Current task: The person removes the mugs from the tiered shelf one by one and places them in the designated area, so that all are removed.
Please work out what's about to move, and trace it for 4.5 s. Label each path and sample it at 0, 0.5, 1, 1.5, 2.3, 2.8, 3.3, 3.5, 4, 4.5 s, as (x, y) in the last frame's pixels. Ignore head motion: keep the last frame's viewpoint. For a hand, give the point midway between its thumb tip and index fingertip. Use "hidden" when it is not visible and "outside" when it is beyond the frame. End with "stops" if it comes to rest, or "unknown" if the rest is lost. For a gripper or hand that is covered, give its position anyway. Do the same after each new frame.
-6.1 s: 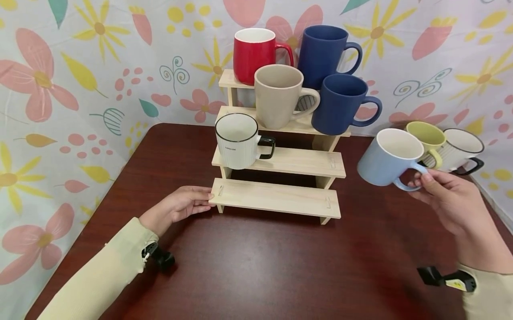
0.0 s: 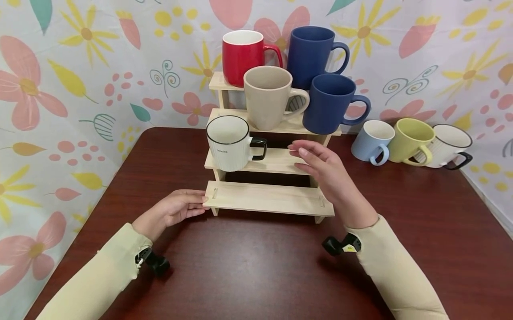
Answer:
white ribbed mug with black handle: (228, 143) (228, 143) (229, 143) (228, 144) (230, 145) (238, 148) (262, 153) (277, 153) (316, 155) (353, 155)
right hand: (303, 147) (280, 146) (268, 143) (266, 145) (269, 153) (278, 158) (303, 164) (318, 166) (359, 173) (400, 178)

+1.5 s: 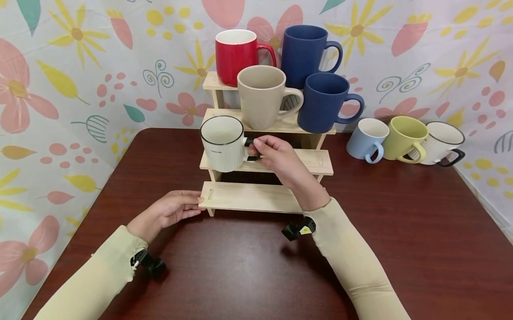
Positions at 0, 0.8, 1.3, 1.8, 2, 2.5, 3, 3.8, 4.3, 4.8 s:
white ribbed mug with black handle: (223, 144) (225, 145) (233, 148) (257, 153) (272, 153) (310, 154) (347, 154) (378, 156) (360, 157) (349, 158)
right hand: (261, 145) (263, 153) (272, 157) (297, 164) (312, 165) (354, 171) (394, 175) (420, 176) (394, 173) (379, 170)

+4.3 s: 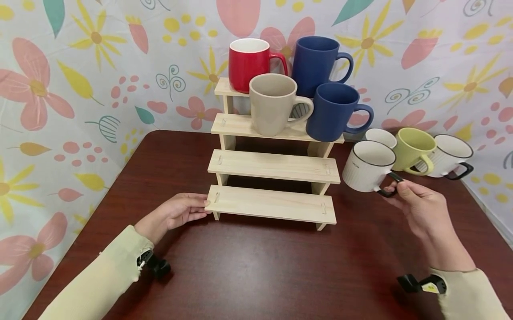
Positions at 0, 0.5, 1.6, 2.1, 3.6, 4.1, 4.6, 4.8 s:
white ribbed mug with black handle: (368, 166) (357, 167) (352, 160) (349, 154) (348, 147) stops
right hand: (402, 183) (386, 179) (374, 170) (366, 168) (360, 160) (369, 161) (396, 134) (396, 123)

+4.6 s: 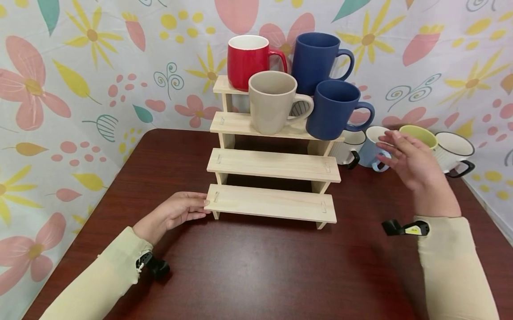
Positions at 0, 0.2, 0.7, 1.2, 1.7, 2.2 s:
right hand: (397, 132) (397, 121) (389, 106) (374, 110) stops

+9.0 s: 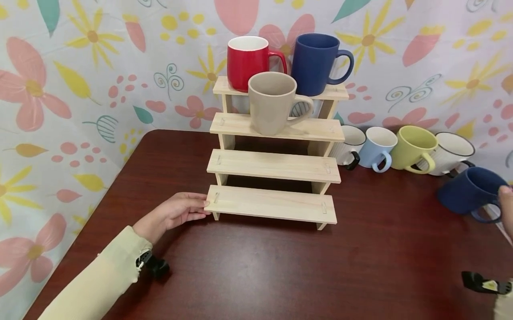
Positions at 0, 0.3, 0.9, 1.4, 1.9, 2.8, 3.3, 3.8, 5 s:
beige mug: (271, 102) (271, 102) (271, 102) (271, 102) (271, 103) (271, 102) (272, 100) (286, 111) (372, 153)

